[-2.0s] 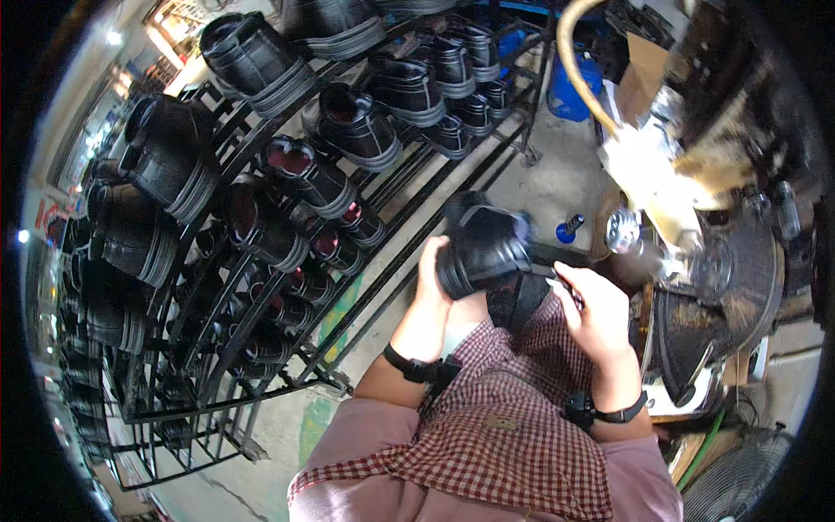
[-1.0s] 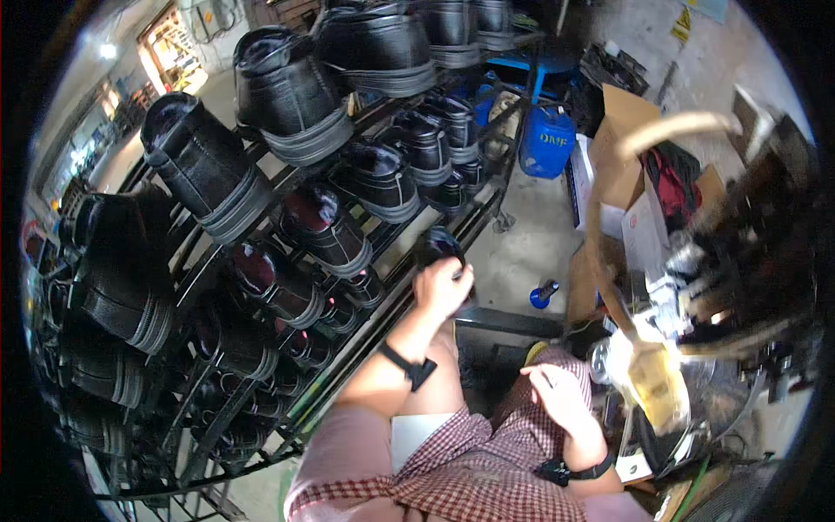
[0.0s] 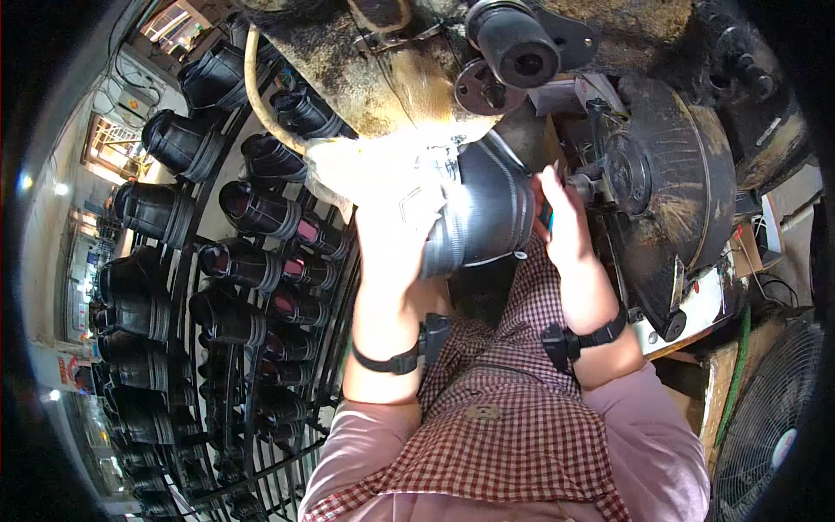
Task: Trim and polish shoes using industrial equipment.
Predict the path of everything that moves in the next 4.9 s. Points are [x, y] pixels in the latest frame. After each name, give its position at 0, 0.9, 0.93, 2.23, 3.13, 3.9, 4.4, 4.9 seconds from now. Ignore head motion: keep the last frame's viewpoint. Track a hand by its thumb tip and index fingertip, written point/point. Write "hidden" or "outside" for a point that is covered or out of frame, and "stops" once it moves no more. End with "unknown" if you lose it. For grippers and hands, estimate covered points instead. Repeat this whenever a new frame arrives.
black leather shoe: [476, 206] [484, 207] [483, 208] [476, 232] [489, 205] [508, 271] [492, 243] [482, 212]
blue-handled thread snips: [548, 217] [558, 222] [561, 222] hidden hidden hidden hidden [572, 251]
left hand: [429, 198]/[410, 164] [407, 185]/[430, 173] [404, 187]/[431, 176] [453, 247]/[431, 201] [411, 203]/[432, 178] [495, 327]/[451, 244] [444, 245]/[425, 192] [410, 180]/[420, 165]
right hand: [542, 175]/[528, 197] [514, 217]/[522, 207] [516, 218]/[525, 209] [524, 191]/[510, 157] [538, 195]/[534, 187] [563, 219]/[531, 206] [562, 234]/[533, 210] [600, 223]/[573, 197]

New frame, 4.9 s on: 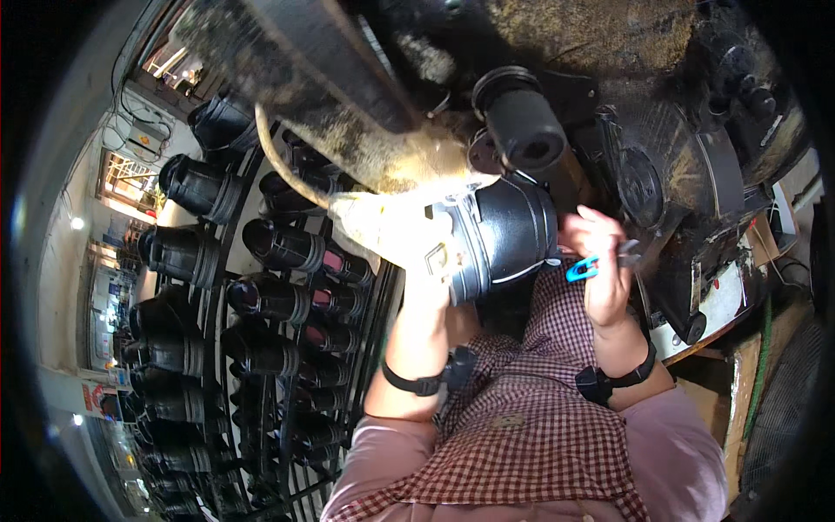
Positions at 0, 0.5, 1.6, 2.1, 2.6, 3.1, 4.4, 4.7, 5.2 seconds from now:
black leather shoe: [496, 238] [391, 278] [365, 240] [337, 260] stops
black leather shoe: [265, 350] [265, 350] [265, 350] [265, 350] [441, 313] [398, 269] [504, 247] [506, 280] [505, 275]
blue-handled thread snips: [587, 268] [522, 271] [495, 272] [489, 289] [491, 332] hidden [583, 243] [590, 250] hidden
left hand: [422, 215]/[431, 197] [384, 298]/[358, 255] [370, 258]/[375, 240] [264, 350]/[242, 354] [481, 390]/[464, 387] [396, 338]/[356, 292] [432, 278]/[428, 241] [464, 279]/[449, 244] [482, 325]/[447, 256]
right hand: [612, 237]/[583, 213] [527, 279]/[524, 278] [494, 275]/[489, 260] [472, 303]/[461, 286] [474, 347]/[489, 338] [543, 200]/[544, 212] [544, 242]/[574, 256] [550, 240]/[579, 257] [572, 212]/[559, 197]

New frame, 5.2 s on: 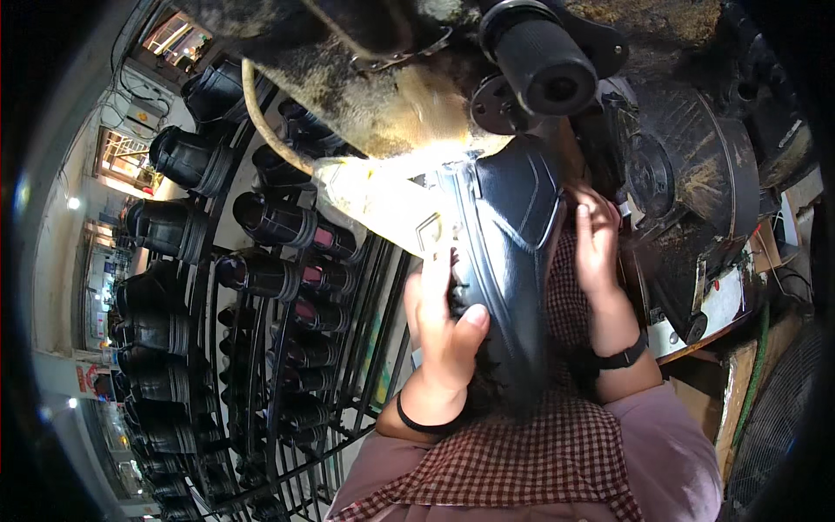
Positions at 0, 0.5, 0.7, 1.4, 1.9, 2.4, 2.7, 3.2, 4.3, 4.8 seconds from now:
black leather shoe: [506, 261] [495, 242] [493, 238] [503, 231] [519, 282] [521, 282] [509, 263] [503, 227] [402, 298] [262, 347]
blue-handled thread snips: hidden hidden hidden hidden hidden [617, 245] [602, 259] [608, 251] hidden [434, 347]
left hand: [481, 312]/[448, 238] [492, 282]/[446, 204] [480, 290]/[437, 194] [421, 168]/[457, 155] [413, 200]/[420, 168] [465, 288]/[448, 229] [453, 237]/[447, 197] [433, 200]/[447, 169] [375, 337]/[363, 272] [271, 368]/[281, 336]
right hand: [579, 201]/[566, 185] [552, 188]/[539, 149] [547, 185]/[530, 146] [554, 214]/[551, 206] [561, 256]/[551, 220] [600, 230]/[559, 221] [584, 246]/[558, 214] [630, 224]/[602, 226] [465, 321]/[449, 302] [429, 354]/[406, 335]

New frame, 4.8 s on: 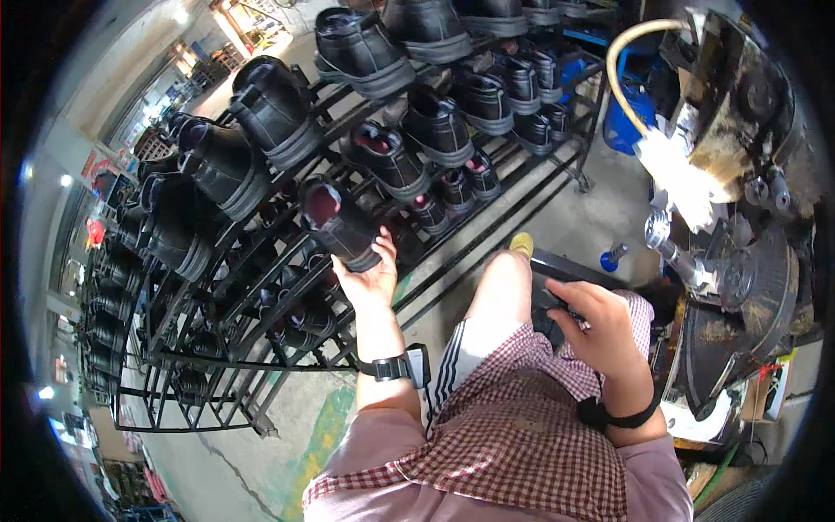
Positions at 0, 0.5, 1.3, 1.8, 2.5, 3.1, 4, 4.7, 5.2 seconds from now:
black leather shoe: [339, 224] [321, 213] stops
black leather shoe: [386, 159] [390, 154] [580, 284] [639, 242] [651, 250] [635, 275] [647, 265] [643, 244] [659, 278]
blue-handled thread snips: [569, 308] [581, 296] [630, 309] [654, 303] [686, 293] [689, 301] hidden hidden hidden
left hand: [334, 249]/[367, 226] [420, 168]/[384, 154] [550, 298]/[540, 250] [626, 199]/[623, 185] [623, 215]/[624, 205] [598, 253]/[596, 231] [630, 252]/[627, 231] [606, 217]/[608, 191] [615, 171]/[625, 166]
right hand: [555, 313]/[555, 285] [567, 301]/[568, 273] [604, 320]/[622, 307] [682, 258]/[664, 266] [656, 276]/[670, 260] [672, 279]/[680, 297] [672, 259]/[682, 230] [675, 246]/[677, 231] [661, 302]/[669, 276]

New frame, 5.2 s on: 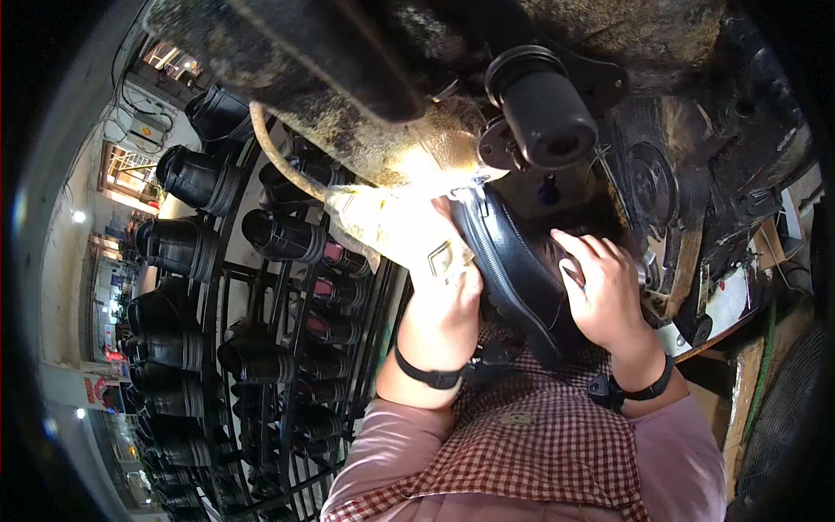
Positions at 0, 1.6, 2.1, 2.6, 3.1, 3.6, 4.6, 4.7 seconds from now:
black leather shoe: [522, 277] [510, 238] [403, 272] [360, 321] [274, 325] [259, 325] stops
black leather shoe: [283, 236] [283, 236] [283, 236] [283, 236] [283, 236] [278, 235] [404, 274] [470, 252]
blue-handled thread snips: hidden [582, 269] [542, 281] [478, 308] [428, 327] [479, 306] [582, 230] [574, 219]
left hand: [409, 191]/[425, 167] [431, 215]/[448, 198] [392, 302]/[362, 254] [360, 352]/[367, 286] [286, 341]/[304, 303] [287, 239]/[268, 236] [398, 340]/[365, 286] [418, 266]/[390, 230]
right hand: [566, 269]/[560, 235] [598, 235]/[580, 194] [531, 291]/[537, 280] [460, 317]/[451, 305] [440, 333]/[420, 310] [465, 318]/[453, 290] [537, 231]/[540, 243] [560, 182]/[549, 207]

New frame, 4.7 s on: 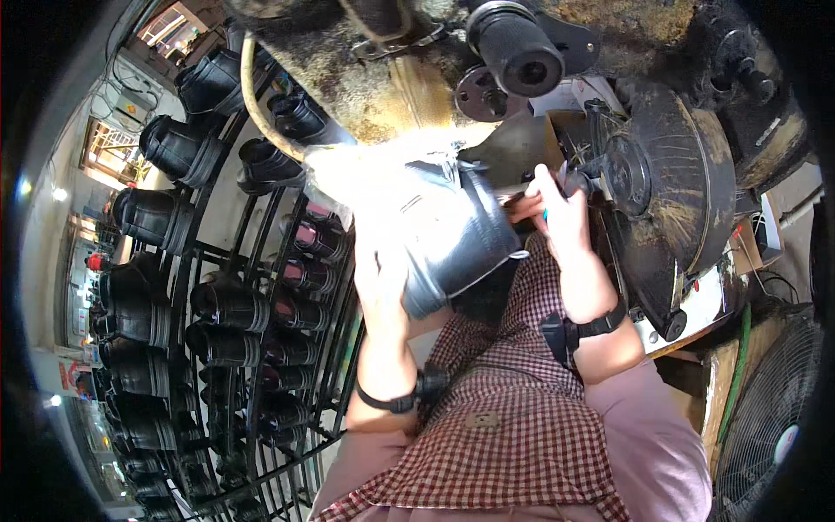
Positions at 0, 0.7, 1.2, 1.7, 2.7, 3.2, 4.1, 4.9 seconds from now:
black leather shoe: [444, 235] [478, 218] [484, 212] [484, 236] [477, 238] stops
blue-handled thread snips: [549, 206] [555, 239] [559, 215] [560, 280] hidden hidden hidden [571, 332]
left hand: [391, 242]/[366, 206] [423, 201]/[420, 172] [461, 270]/[423, 166] [464, 374]/[436, 318] [170, 141]/[184, 97] [330, 102]/[311, 83] [455, 399]/[443, 401] [488, 355]/[495, 347]
right hand: [537, 169]/[525, 193] [508, 249]/[518, 229] [517, 218]/[526, 196] [526, 284]/[544, 273] unknown

